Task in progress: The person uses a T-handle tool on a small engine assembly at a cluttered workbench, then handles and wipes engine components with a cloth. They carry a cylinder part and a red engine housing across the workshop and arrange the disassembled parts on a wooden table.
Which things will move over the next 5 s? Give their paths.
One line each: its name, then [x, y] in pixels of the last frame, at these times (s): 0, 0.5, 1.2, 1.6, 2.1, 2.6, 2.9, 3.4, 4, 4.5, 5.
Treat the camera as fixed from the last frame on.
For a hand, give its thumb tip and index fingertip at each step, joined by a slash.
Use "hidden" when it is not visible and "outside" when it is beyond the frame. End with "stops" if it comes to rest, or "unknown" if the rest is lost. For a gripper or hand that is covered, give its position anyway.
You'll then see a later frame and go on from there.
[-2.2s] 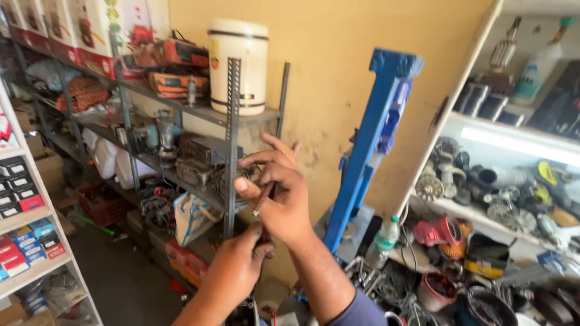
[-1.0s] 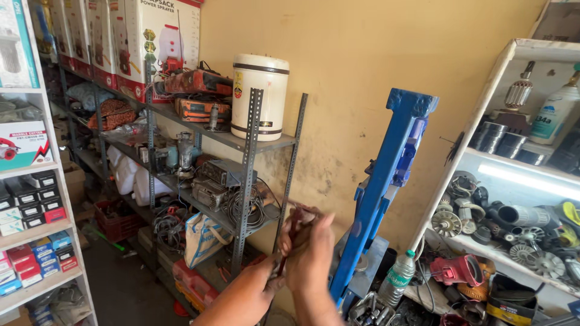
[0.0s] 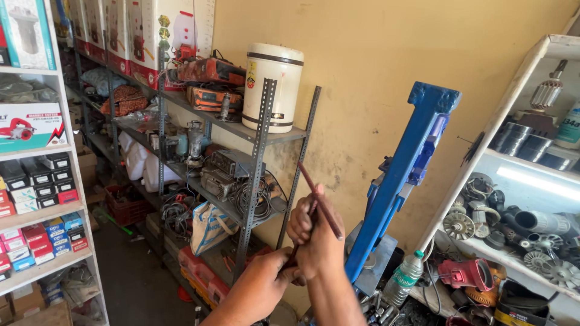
red T-handle socket wrench: [303, 234] [307, 223] [309, 246] [303, 248] [297, 248] [292, 250] [285, 251] [274, 250] outside outside outside
left hand: [296, 269]/[295, 265] [299, 274]/[297, 271] [301, 288]/[296, 276] [297, 277]/[300, 273] [296, 279]/[282, 267] [292, 287]/[286, 274] [299, 288]/[298, 263] [286, 272]/[291, 259] [282, 306]/[282, 296] outside outside
right hand: [325, 191]/[309, 205] [333, 204]/[305, 206] [334, 186]/[319, 206] [325, 184]/[310, 206] [295, 220]/[302, 217] [289, 235]/[289, 220] [277, 242]/[276, 228] outside/[265, 322] outside/[257, 324] outside outside

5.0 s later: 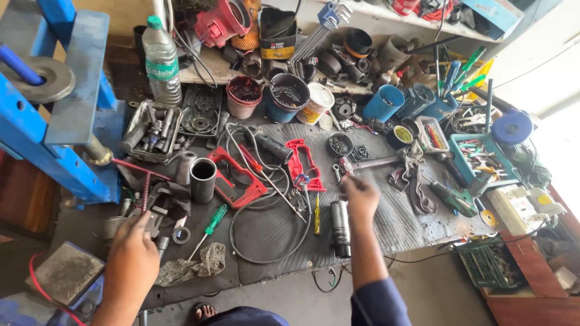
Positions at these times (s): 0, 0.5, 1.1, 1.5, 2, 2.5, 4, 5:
red T-handle socket wrench: [145, 204] [144, 244] stops
left hand: [156, 240]/[154, 217] [167, 311]/[169, 284] outside outside unknown
right hand: [345, 180]/[346, 178] [319, 163]/[334, 155] outside outside outside [99, 258]/[54, 217] outside outside

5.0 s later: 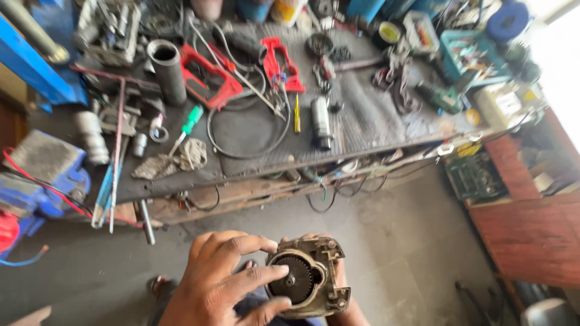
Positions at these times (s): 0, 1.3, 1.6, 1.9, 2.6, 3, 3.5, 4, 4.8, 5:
metal gearbox housing with black gear: [305, 276] [327, 282] [328, 281] [322, 276] [322, 274] [309, 288] [311, 289] [327, 302] [328, 307] [330, 309]
left hand: [280, 309]/[277, 271] outside/[314, 285] outside/[318, 290] outside/[336, 298] [293, 295]/[284, 250] [309, 316]/[301, 271] [304, 318]/[300, 272] outside/[318, 286] outside/[324, 294] outside/[294, 311]
right hand: [324, 257]/[316, 240] [321, 283]/[300, 268] [320, 279]/[296, 268] [323, 274]/[301, 264] [328, 290]/[308, 254] [318, 297]/[302, 256] [315, 298]/[312, 259] [314, 297]/[300, 271] [292, 282]/[301, 292] [321, 288]/[316, 276]

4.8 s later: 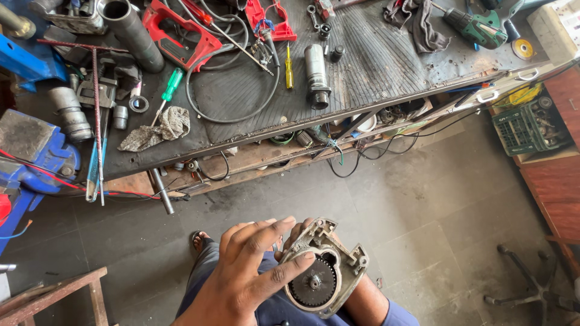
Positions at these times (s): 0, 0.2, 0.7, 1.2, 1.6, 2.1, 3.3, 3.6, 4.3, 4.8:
metal gearbox housing with black gear: [324, 270] [321, 272] [320, 209] [407, 47] [395, 35] stops
dirty grey rag: [158, 129] [158, 129] [158, 129] [158, 129] [158, 129] [158, 129] [178, 127] [165, 142] [192, 161] [232, 138]
left hand: [280, 319]/[299, 259] [256, 297]/[266, 276] [228, 316]/[228, 291] [218, 270]/[210, 266] [191, 260]/[182, 261] [128, 262]/[122, 257] [137, 164]/[120, 129] [153, 133]/[142, 129] [179, 149]/[175, 143] [213, 138]/[211, 126]
right hand: [289, 245]/[299, 254] [316, 251]/[312, 239] [344, 221]/[317, 193] [400, 53]/[449, 33] [360, 90]/[383, 70] [187, 169]/[183, 136] [190, 140]/[183, 116] [188, 128]/[190, 86] [198, 179]/[173, 138] [239, 137]/[224, 100]

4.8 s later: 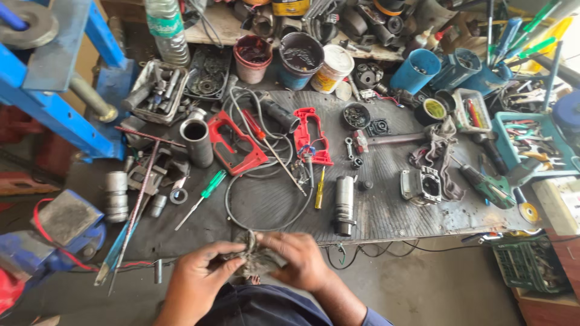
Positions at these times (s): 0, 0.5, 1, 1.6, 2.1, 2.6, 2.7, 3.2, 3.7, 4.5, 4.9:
dirty grey rag: [253, 254] [203, 212] stops
small yellow screwdriver: [320, 188] [321, 180] [243, 235] outside outside hidden hidden hidden outside outside outside
left hand: [237, 257]/[238, 243] [220, 247]/[218, 229] [191, 286]/[190, 266] outside outside outside outside outside outside outside outside
right hand: [263, 265]/[260, 232] [318, 195]/[325, 179] [246, 251]/[252, 222] outside outside outside outside outside outside outside outside

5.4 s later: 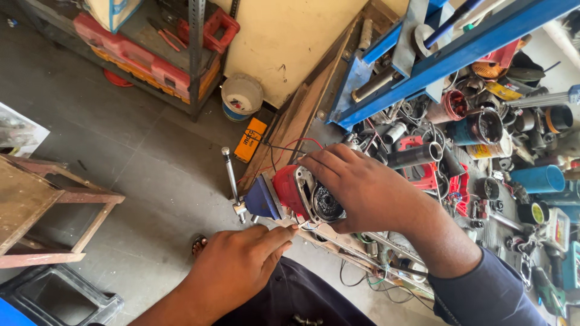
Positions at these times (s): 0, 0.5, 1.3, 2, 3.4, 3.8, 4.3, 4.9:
small yellow screwdriver: [298, 225] [296, 226] [305, 228] hidden [300, 274] [353, 258] [415, 197] [425, 206]
motor armature with metal end plate: [322, 197] [322, 197] [322, 197] [327, 199] [435, 270] [437, 263] [452, 258] [441, 252]
left hand: [283, 249]/[290, 231] [286, 247]/[291, 231] [285, 246]/[300, 226] [286, 244]/[300, 225] [289, 289]/[300, 273] [347, 258]/[358, 244] [391, 211]/[404, 197] [450, 250]/[450, 226]
right hand: [344, 232]/[299, 158] [337, 228]/[304, 157] [340, 230]/[299, 156] [352, 239]/[305, 156] [465, 282]/[463, 258] [470, 277]/[447, 262] [486, 268]/[444, 248] [467, 255]/[431, 244]

